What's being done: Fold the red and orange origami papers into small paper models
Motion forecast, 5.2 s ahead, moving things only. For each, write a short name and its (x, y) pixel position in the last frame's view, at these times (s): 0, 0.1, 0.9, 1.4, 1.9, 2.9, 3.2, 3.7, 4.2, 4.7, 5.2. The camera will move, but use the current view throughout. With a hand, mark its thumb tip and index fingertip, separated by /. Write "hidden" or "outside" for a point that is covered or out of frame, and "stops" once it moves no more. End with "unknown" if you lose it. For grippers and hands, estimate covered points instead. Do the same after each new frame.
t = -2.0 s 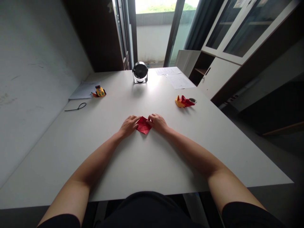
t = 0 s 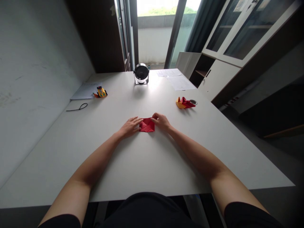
red origami paper: (147, 125) (147, 125) (146, 130) (143, 120) (141, 125) (144, 122) stops
left hand: (140, 128)/(144, 120) (140, 127)/(144, 119) (141, 126)/(143, 124) (136, 120)/(137, 120) (137, 122)/(140, 119) (140, 126)/(140, 122) (139, 125)/(144, 118) stops
right hand: (152, 119)/(153, 119) (151, 119)/(152, 120) (148, 121)/(148, 121) (147, 121)/(147, 120) (147, 125)/(144, 125) (148, 122)/(148, 120) (147, 123)/(148, 120) (145, 124)/(148, 121) (150, 120)/(151, 119) (153, 117)/(153, 119) (150, 120)/(150, 121)

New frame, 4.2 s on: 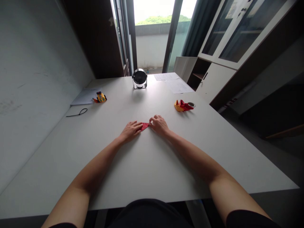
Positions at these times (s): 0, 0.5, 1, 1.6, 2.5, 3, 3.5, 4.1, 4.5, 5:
red origami paper: (144, 126) (144, 126) (143, 126) (141, 127) (138, 124) (139, 125) (141, 124) (143, 126) (141, 130) (141, 132)
left hand: (140, 131)/(144, 125) (141, 130)/(144, 124) (139, 129)/(143, 124) (137, 127)/(140, 126) (134, 123)/(137, 121) (136, 124)/(139, 119) (136, 124)/(139, 121) (139, 127)/(141, 123) (139, 125)/(140, 121) (139, 125)/(140, 126)
right hand: (149, 124)/(150, 122) (152, 121)/(152, 122) (149, 124)/(149, 125) (145, 128)/(143, 126) (143, 127)/(145, 129) (143, 125)/(144, 122) (147, 121)/(146, 121) (146, 123)/(147, 123) (145, 127)/(144, 125) (144, 127)/(144, 129)

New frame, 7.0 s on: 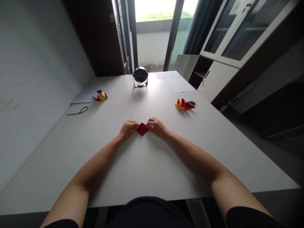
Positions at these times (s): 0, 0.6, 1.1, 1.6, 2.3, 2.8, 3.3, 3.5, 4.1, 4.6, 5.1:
red origami paper: (143, 129) (143, 129) (144, 129) (144, 129) (143, 130) (146, 131) (144, 122) (143, 123) (141, 122) (142, 123) (143, 125)
right hand: (147, 127)/(146, 128) (147, 126)/(146, 126) (145, 128)/(147, 125) (149, 124)/(150, 124) (147, 125)/(146, 126) (146, 124)/(145, 124) (145, 125)/(145, 121) (146, 124)/(144, 124) stops

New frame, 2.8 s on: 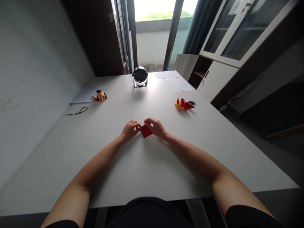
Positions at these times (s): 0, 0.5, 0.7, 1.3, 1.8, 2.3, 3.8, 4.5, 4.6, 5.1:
red origami paper: (146, 131) (144, 122) (143, 123) (141, 122) (142, 123) (143, 125) (143, 127) (142, 127) (142, 128) (142, 125)
left hand: (141, 128)/(141, 129) (137, 124)/(138, 124) stops
right hand: (146, 124)/(144, 124) (145, 125)/(144, 121) (146, 124)/(144, 124) (145, 125)/(143, 124) (146, 124)/(146, 124) (146, 124)/(144, 124) (143, 127)/(146, 130) (146, 122)/(150, 126) (146, 122)/(150, 126) (145, 127)/(144, 125)

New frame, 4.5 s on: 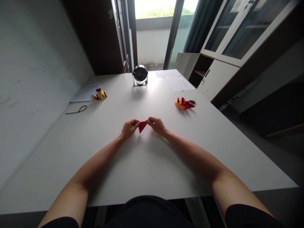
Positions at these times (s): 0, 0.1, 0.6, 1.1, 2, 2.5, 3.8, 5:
right hand: (146, 121)/(150, 125) (146, 121)/(150, 125) (144, 126)/(144, 124) (145, 124)/(143, 123) (146, 123)/(145, 123) (145, 125)/(145, 125) (144, 126)/(143, 126) (144, 125)/(145, 127)

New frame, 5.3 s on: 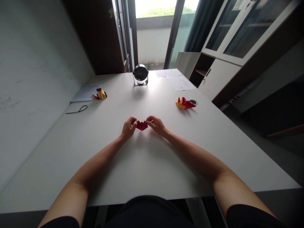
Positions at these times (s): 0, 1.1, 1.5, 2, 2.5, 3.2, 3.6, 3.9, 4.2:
left hand: (137, 122)/(137, 123) (134, 118)/(134, 119) (136, 119)/(136, 119) (141, 125)/(141, 125) (142, 126)/(141, 127) (135, 119)/(136, 125) (142, 126)/(143, 126) (140, 123)/(140, 127) (136, 119)/(135, 129)
right hand: (147, 122)/(147, 123) (145, 126)/(146, 126) (146, 125)/(146, 125) (144, 127)/(145, 127) (144, 129)/(147, 130) stops

